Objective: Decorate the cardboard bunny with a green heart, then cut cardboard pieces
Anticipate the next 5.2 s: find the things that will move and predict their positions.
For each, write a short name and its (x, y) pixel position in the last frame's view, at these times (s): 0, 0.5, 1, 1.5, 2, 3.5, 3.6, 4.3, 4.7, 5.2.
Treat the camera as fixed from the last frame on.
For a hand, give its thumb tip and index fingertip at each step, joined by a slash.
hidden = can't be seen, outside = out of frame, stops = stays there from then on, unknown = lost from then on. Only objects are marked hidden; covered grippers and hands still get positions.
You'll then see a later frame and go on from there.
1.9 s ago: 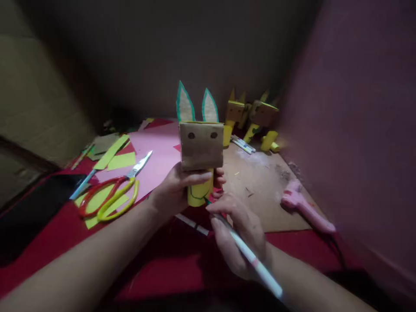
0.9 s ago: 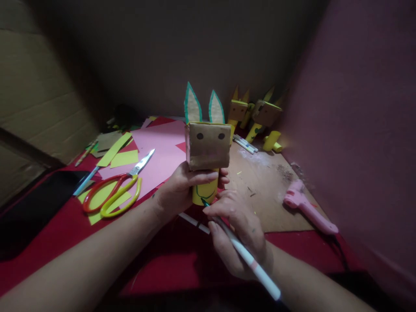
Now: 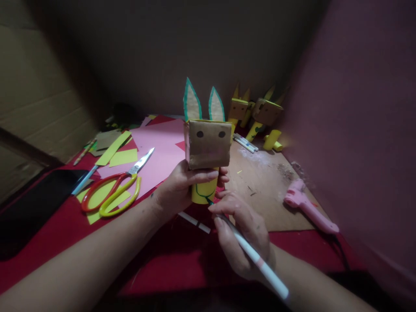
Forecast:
white marker with green tip: (248, 250) (258, 250) (259, 237) (259, 235) (259, 237) (257, 240) (258, 241) (259, 236) stops
right hand: (222, 221)/(210, 217) (228, 221)/(221, 211) (229, 207)/(229, 199) (231, 208)/(229, 198) (230, 211)/(228, 202) (229, 213)/(224, 208) (229, 215)/(224, 209) (231, 207)/(229, 200) stops

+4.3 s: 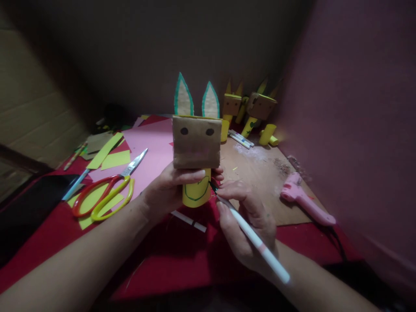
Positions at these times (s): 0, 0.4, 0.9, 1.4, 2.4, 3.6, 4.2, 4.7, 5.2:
cardboard bunny with green-edged ears: (197, 146) (197, 148) (198, 148) (198, 149) (203, 151) stops
left hand: (209, 171)/(216, 165) (209, 173)/(216, 165) (211, 173)/(218, 167) (210, 174)/(218, 167) (213, 177)/(220, 171) stops
right hand: (222, 205)/(218, 198) (223, 205)/(218, 198) (223, 205)/(219, 198) (220, 210)/(217, 200) (220, 213)/(214, 201) (223, 207)/(219, 200) (222, 213)/(216, 201) stops

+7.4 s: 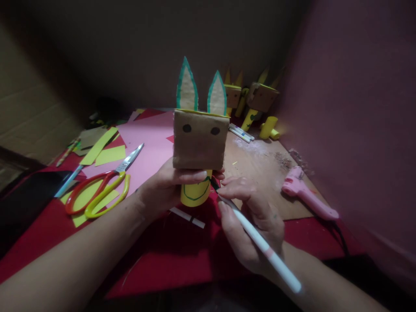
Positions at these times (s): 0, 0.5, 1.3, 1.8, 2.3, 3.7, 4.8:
white marker with green tip: (255, 235) (257, 236) (257, 239) (258, 241) (258, 243) (256, 238) (255, 239)
right hand: (224, 208)/(219, 199) (224, 210)/(219, 201) (225, 210)/(218, 203) (223, 212)/(216, 207) (224, 214)/(216, 209) (224, 210)/(219, 199) (223, 212)/(217, 200)

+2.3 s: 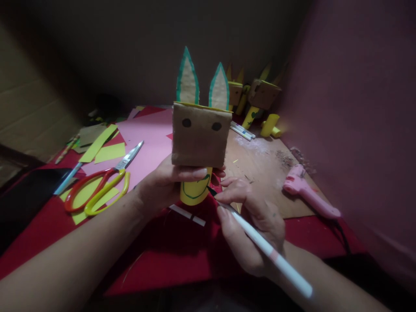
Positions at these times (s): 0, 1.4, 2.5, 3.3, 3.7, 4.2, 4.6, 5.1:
right hand: (224, 211)/(217, 206) (225, 207)/(219, 196) (224, 209)/(218, 197) (225, 208)/(218, 201) stops

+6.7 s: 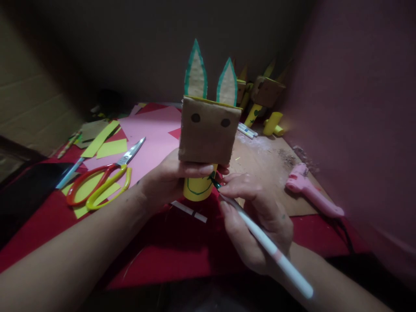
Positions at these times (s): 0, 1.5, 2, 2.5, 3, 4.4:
left hand: (216, 168)/(230, 156) (217, 169)/(223, 163) (219, 169)/(224, 163) stops

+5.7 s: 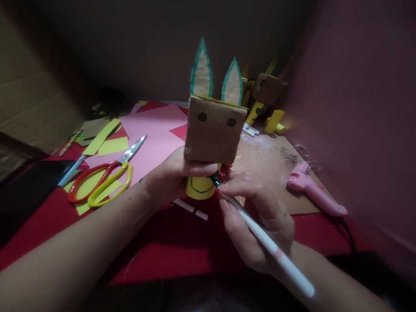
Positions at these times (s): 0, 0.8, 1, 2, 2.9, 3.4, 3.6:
cardboard bunny with green-edged ears: (214, 133) (215, 134) (215, 134) (204, 128) (212, 134) stops
white marker with green tip: (263, 237) (267, 235) (268, 234) (273, 243) (263, 242) stops
left hand: (222, 167)/(227, 164) (221, 168)/(227, 166) (221, 167)/(227, 166) (211, 160)/(224, 157) (217, 164)/(228, 160) stops
right hand: (226, 205)/(219, 193) (229, 202)/(225, 190) (230, 200)/(226, 191) (231, 211)/(227, 198) (226, 210)/(219, 199) stops

